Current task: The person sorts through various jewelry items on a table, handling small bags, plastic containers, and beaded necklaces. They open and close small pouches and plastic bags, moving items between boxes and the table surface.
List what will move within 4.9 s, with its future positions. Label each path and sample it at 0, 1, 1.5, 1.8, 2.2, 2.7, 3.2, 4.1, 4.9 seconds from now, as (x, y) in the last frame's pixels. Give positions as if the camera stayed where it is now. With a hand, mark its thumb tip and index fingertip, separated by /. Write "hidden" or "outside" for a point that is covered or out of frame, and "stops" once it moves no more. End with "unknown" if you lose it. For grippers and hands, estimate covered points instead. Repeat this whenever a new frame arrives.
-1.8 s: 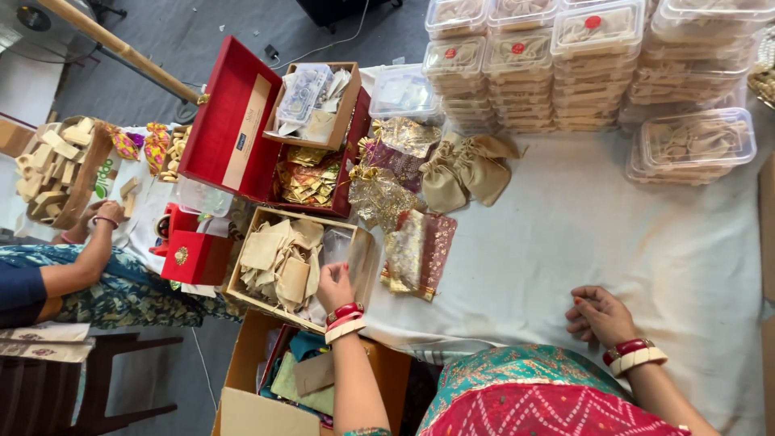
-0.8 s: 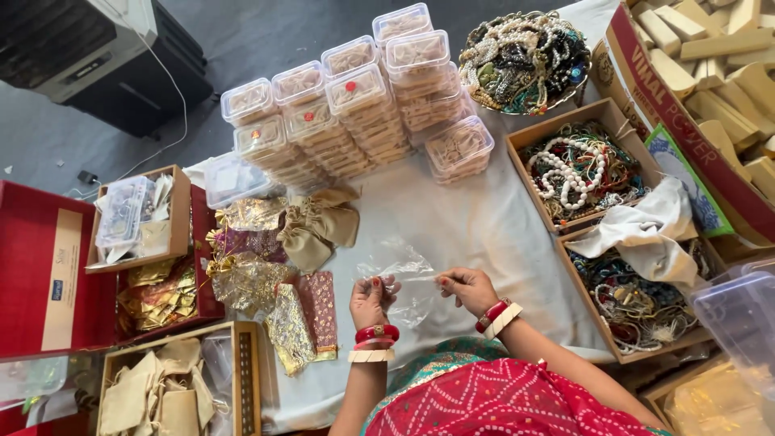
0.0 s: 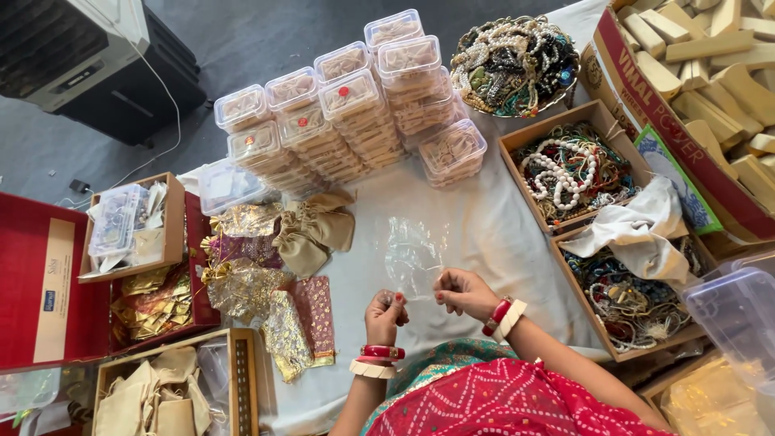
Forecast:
clear plastic bag: (415, 257) (422, 259) (425, 274) (431, 288) (437, 279) (448, 287) (440, 292) (425, 282) (443, 285)
left hand: (396, 293)/(398, 302) (408, 290)/(407, 293) (402, 299)/(401, 297) (426, 309)/(423, 303) (416, 295)/(412, 296) (419, 295)/(421, 290) (404, 290)/(407, 296) (392, 273)/(405, 285) (428, 284)/(431, 295)
right hand: (439, 292)/(437, 287) (450, 271)/(448, 272) (456, 264)/(471, 231) (438, 278)/(439, 272) (461, 256)/(457, 258) (468, 253)/(471, 253) (462, 257)/(461, 260) (455, 267)/(454, 271) (457, 266)/(454, 271)

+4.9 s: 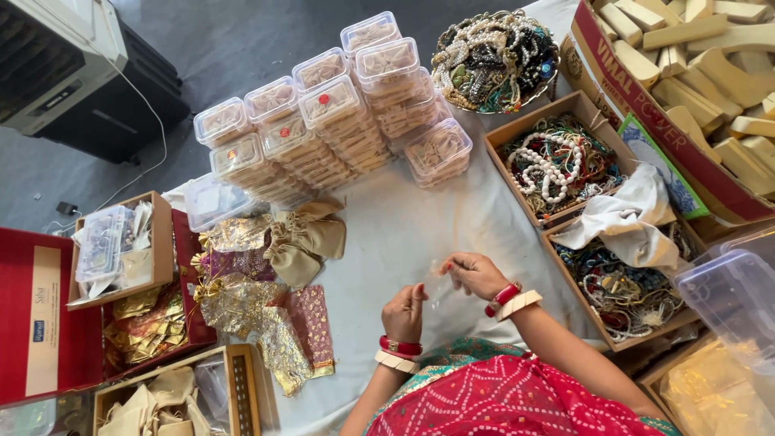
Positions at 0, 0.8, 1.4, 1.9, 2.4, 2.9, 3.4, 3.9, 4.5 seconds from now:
clear plastic bag: (435, 285) (409, 270) (415, 265) (399, 251) (387, 257) (366, 269) (365, 293) (376, 288) (380, 287)
white cloth: (625, 218) (625, 218) (625, 218) (631, 208) (616, 208) (427, 259) (415, 269) (422, 271) (445, 296)
left hand: (419, 285)/(423, 295) (396, 293)/(376, 287) (434, 290)/(432, 280) (407, 267)/(408, 261) (409, 294)/(405, 281) (401, 305)/(395, 294) (402, 322)/(397, 314) (417, 315)/(417, 284) (434, 309)/(444, 280)
right hand: (448, 264)/(445, 269) (445, 293)/(442, 276) (465, 279)/(474, 257) (598, 235)/(606, 223) (605, 226)/(629, 206) (447, 257)/(447, 244) (424, 321)/(412, 302) (431, 283)/(424, 275) (461, 260)/(462, 252)

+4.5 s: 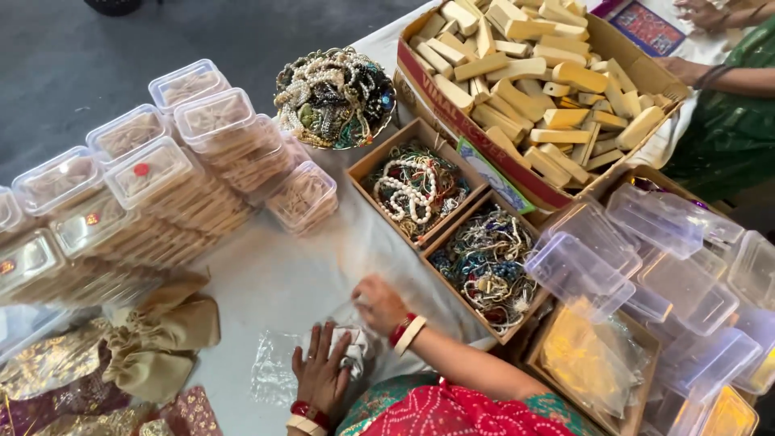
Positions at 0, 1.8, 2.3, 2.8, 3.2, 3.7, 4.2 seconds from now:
white cloth: (354, 346) hidden hidden hidden outside stops
white pearl necklace: hidden hidden (330, 75) (350, 131) (334, 309) (349, 328) (341, 333)
left hand: (346, 365)/(348, 332) (339, 309)/(321, 296) unknown
right hand: (359, 305)/(358, 297) (351, 136)/(346, 123) (323, 88)/(329, 72) (355, 148)/(354, 147) (336, 268)/(330, 279) (377, 293)/(368, 282) (371, 286)/(371, 283)

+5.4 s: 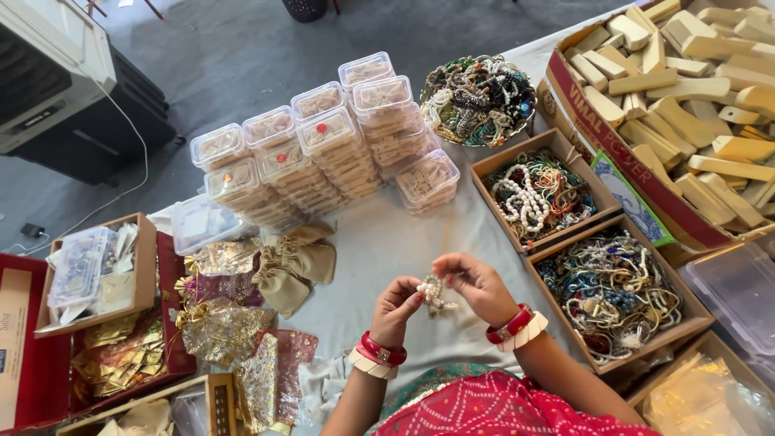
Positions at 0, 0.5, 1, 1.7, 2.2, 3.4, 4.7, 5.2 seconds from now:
white pearl necklace: (434, 294) (429, 296) (440, 283) (433, 296) (430, 296) (429, 295) (426, 302) (410, 306)
left hand: (420, 294)/(422, 286) (423, 291)/(424, 280) (438, 295)/(430, 277) (424, 302)/(423, 289) (421, 300)/(420, 295) (421, 299)/(421, 292) (432, 301)/(417, 290) (394, 280)/(397, 277)
right hand: (450, 277)/(440, 264) (438, 284)/(435, 282) (455, 277)/(451, 273) (440, 280)/(434, 282) (433, 303)/(426, 298) (440, 292)/(436, 274) (440, 293)/(432, 285) (422, 311)/(415, 307)

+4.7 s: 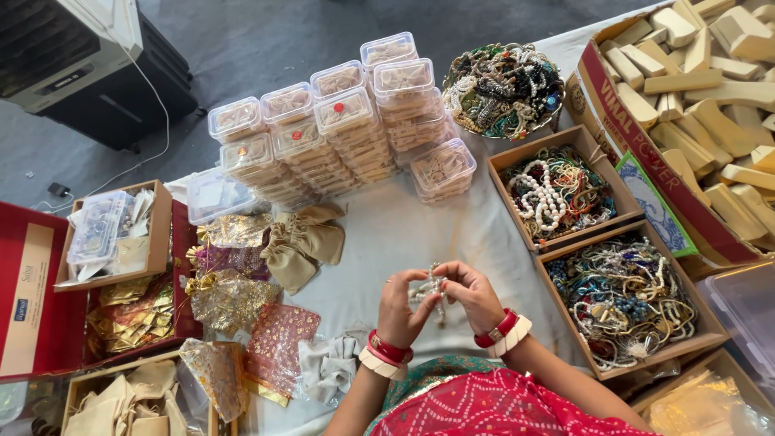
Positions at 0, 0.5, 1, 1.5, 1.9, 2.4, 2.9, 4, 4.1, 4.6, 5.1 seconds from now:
white pearl necklace: (430, 291) (414, 294) (427, 279) (421, 284) (424, 288) (435, 296) (441, 290) (429, 284) (427, 283) (423, 283) (429, 288)
left hand: (435, 291)/(422, 278) (398, 266)/(402, 263) (402, 286)/(401, 278) (399, 275)/(411, 280) (415, 284)/(407, 266) (423, 286)/(424, 279) (431, 296)/(430, 290) (413, 278)/(423, 280) (410, 278)/(418, 280) (401, 279)/(411, 280) (415, 284)/(412, 282)
right hand: (445, 284)/(437, 275) (425, 300)/(419, 295) (473, 250)/(461, 257) (456, 269)/(457, 254) (439, 285)/(437, 282) (450, 275)/(447, 274) (450, 279)/(443, 276) (424, 304)/(433, 288) (427, 291)/(433, 283) (423, 304)/(433, 299) (432, 296)/(434, 295)

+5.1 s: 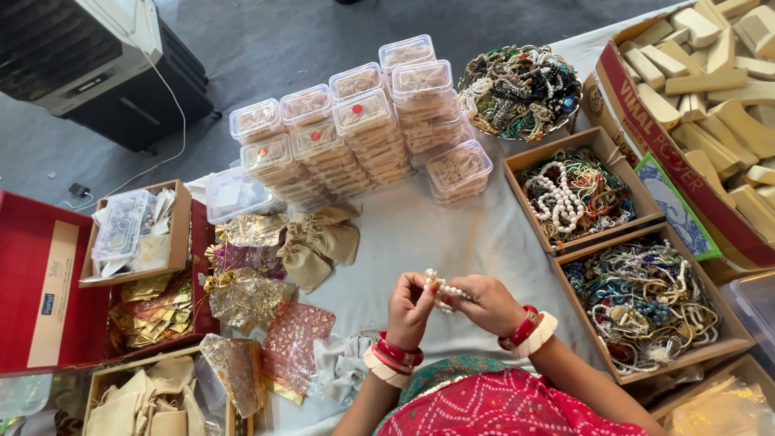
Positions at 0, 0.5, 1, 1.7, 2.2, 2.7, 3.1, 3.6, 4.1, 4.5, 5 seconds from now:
white pearl necklace: (442, 291) (449, 283) (445, 276) (432, 283) (442, 275) (449, 272) (463, 289) (451, 286) (437, 287) (456, 298) (437, 289)
left hand: (427, 286)/(425, 285) (435, 283)/(431, 271) (414, 280)/(408, 271) (386, 273)/(376, 263) (422, 281)/(402, 263) (408, 280)/(396, 258) (434, 290)/(430, 264) (420, 283)/(413, 256) (421, 275)/(411, 252) (451, 304)/(443, 277) (435, 297)/(429, 270)
right hand: (445, 298)/(447, 297) (454, 272)/(457, 270) (514, 250)/(506, 245) (495, 275)/(460, 272) (481, 255)/(468, 252) (510, 244)/(502, 252) (534, 243)/(515, 248) (499, 243)/(512, 221) (448, 292)/(437, 265) (461, 273)/(452, 283) (456, 286)/(444, 263)

